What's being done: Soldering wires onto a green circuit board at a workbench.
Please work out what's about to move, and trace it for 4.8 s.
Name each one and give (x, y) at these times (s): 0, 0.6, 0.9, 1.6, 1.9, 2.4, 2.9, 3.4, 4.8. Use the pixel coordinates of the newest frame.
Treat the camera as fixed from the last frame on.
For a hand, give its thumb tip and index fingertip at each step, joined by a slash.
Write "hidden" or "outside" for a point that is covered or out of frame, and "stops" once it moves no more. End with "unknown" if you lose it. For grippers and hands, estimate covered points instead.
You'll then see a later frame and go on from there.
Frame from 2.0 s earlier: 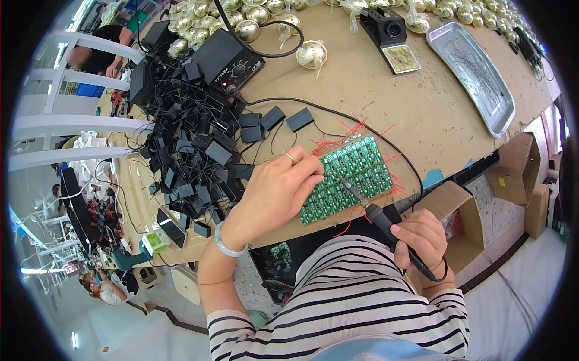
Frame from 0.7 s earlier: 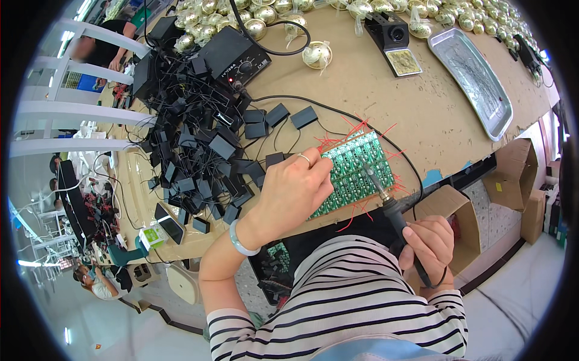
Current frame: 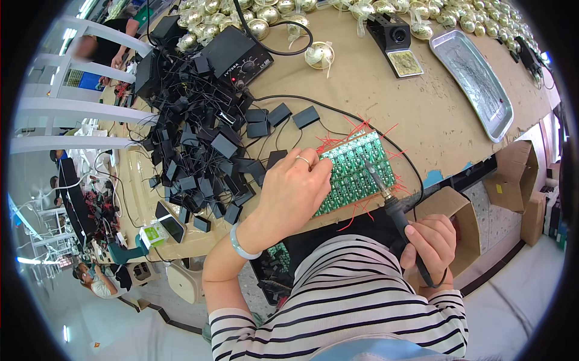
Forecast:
black soldering iron: (396, 213) (404, 207) (403, 210) (394, 205) (388, 202) (377, 202) (402, 206) (394, 209) (394, 216)
small black box with wires: hidden hidden (203, 158) (236, 149) (251, 145) (276, 139) (279, 142) (275, 140) hidden
left hand: (324, 176)/(323, 173) (220, 167)/(211, 155) (189, 157)/(189, 154) (320, 155)/(328, 149) (329, 158)/(331, 154) (328, 160)/(329, 156) (328, 161)/(327, 158) (323, 159)/(322, 156) (322, 168)/(341, 158)
right hand: (408, 240)/(407, 227) (417, 234)/(415, 218) (416, 239)/(415, 223) (409, 223)/(406, 213) (401, 220)/(398, 210) (391, 219)/(386, 212) (406, 237)/(412, 219) (405, 233)/(405, 220) (410, 235)/(405, 225)

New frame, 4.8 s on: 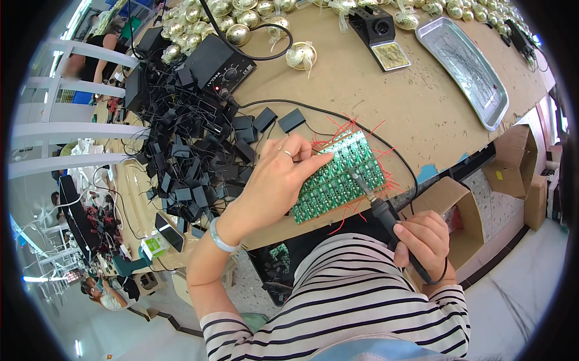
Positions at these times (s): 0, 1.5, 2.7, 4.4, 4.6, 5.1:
black soldering iron: (385, 215) (393, 215) (401, 212) (396, 200) stops
left hand: (308, 171)/(327, 160) (319, 173)/(321, 166) (183, 161)/(180, 156) (324, 153)/(320, 150) (323, 151)/(321, 148) (319, 155)/(319, 150)
right hand: (403, 233)/(396, 224) (407, 239)/(405, 227) (416, 239)/(413, 223) (409, 220)/(407, 210) stops

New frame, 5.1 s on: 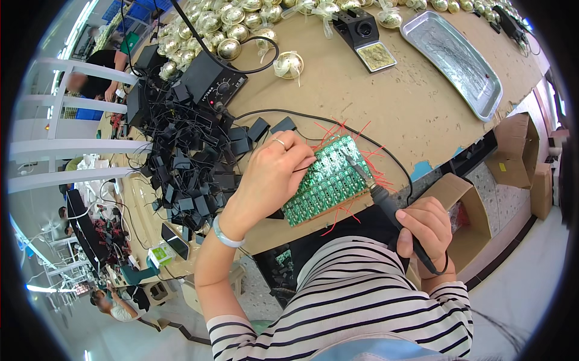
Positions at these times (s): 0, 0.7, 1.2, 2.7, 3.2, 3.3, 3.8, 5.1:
black soldering iron: (385, 202) (364, 202) (389, 199) (375, 212) (380, 214) (388, 211) (398, 209) (401, 206)
left hand: (309, 160)/(308, 155) (316, 160)/(315, 154) (317, 158)/(313, 155) (320, 178)/(323, 171) (322, 176)/(322, 172) (322, 175)/(321, 172) (322, 173)/(321, 170) (217, 190)/(195, 185)
right hand: (402, 222)/(397, 211) (380, 215)/(372, 207) (405, 218)/(401, 208) (391, 227)/(385, 217) (398, 230)/(391, 220) (404, 231)/(398, 220) (412, 228)/(409, 217) (418, 231)/(416, 215)

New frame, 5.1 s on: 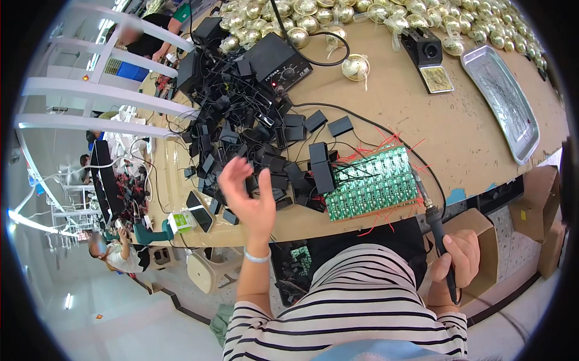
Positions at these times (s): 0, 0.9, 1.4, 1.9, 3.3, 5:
black soldering iron: (436, 224) (434, 225) (421, 210) (413, 208) hidden (418, 222)
left hand: (262, 170)/(241, 160) (261, 134)/(268, 127) (370, 162)/(376, 158) (374, 162)/(376, 159) (378, 158)/(372, 155) (377, 170)/(375, 166)
right hand: (446, 251)/(447, 235) (443, 246)/(444, 233) (431, 228)/(432, 217) (420, 225)/(420, 217) unknown

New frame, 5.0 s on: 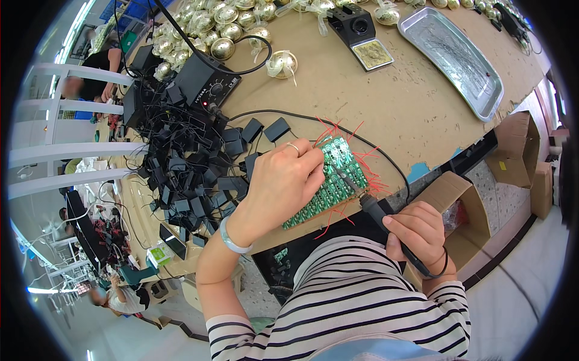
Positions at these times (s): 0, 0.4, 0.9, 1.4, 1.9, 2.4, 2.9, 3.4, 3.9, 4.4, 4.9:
black soldering iron: (375, 211) (389, 208) (389, 211) (400, 204) (394, 209) (387, 195) (376, 192) (380, 194) (393, 193) (393, 194) (394, 200)
small black box with wires: (252, 163) (253, 164) (254, 161) (277, 158) (277, 158) hidden hidden hidden hidden hidden hidden
small black box with wires: hidden hidden hidden hidden (185, 191) (220, 171) (264, 149) (264, 150) (263, 149) hidden hidden
left hand: (319, 167)/(316, 164) (318, 169)/(315, 166) (318, 166)/(316, 164) (203, 188)/(199, 170) (166, 183)/(169, 169) (304, 152)/(321, 136) (309, 158)/(319, 147) (311, 160)/(315, 151) (309, 158)/(318, 148) (295, 138)/(302, 126) (308, 145)/(314, 136)
right hand: (393, 227)/(386, 216) (406, 228)/(401, 217) (407, 233)/(403, 220) (418, 227)/(415, 212) (410, 232)/(407, 217) (403, 211)/(399, 201) (393, 208)/(387, 197) (397, 211)/(392, 201) (408, 212)/(405, 201) (409, 214)/(406, 203) (408, 218)/(406, 209)

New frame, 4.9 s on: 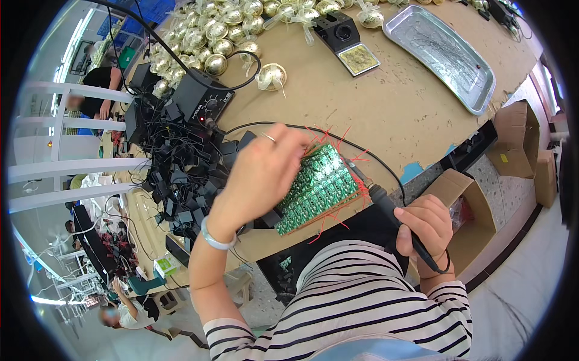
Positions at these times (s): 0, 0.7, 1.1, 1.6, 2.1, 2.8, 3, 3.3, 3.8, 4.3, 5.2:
black soldering iron: (385, 202) (374, 211) (374, 211) (393, 207) (391, 207) (392, 202) (390, 208) (392, 203) (390, 197) (377, 192) (375, 188)
small black box with wires: hidden hidden hidden hidden hidden hidden (220, 170) (266, 143) (273, 117) (278, 117) (278, 117)
left hand: (298, 154)/(302, 145) (318, 170)/(319, 166) (319, 172)/(319, 167) (320, 174)/(319, 168) (317, 173)/(317, 169) (199, 176)/(193, 169) (189, 172)/(190, 168) (198, 151)/(205, 143) (304, 140)/(316, 131) (312, 156)/(314, 152) (313, 160)/(316, 155)
right hand: (401, 219)/(397, 210) (392, 223)/(384, 216) (392, 224)/(384, 215) (408, 225)/(405, 216) (408, 230)/(406, 218) (413, 224)/(409, 209) (412, 230)/(407, 216) (410, 221)/(406, 208) (408, 214)/(404, 204) (394, 205)/(389, 196) (394, 203)/(386, 193)

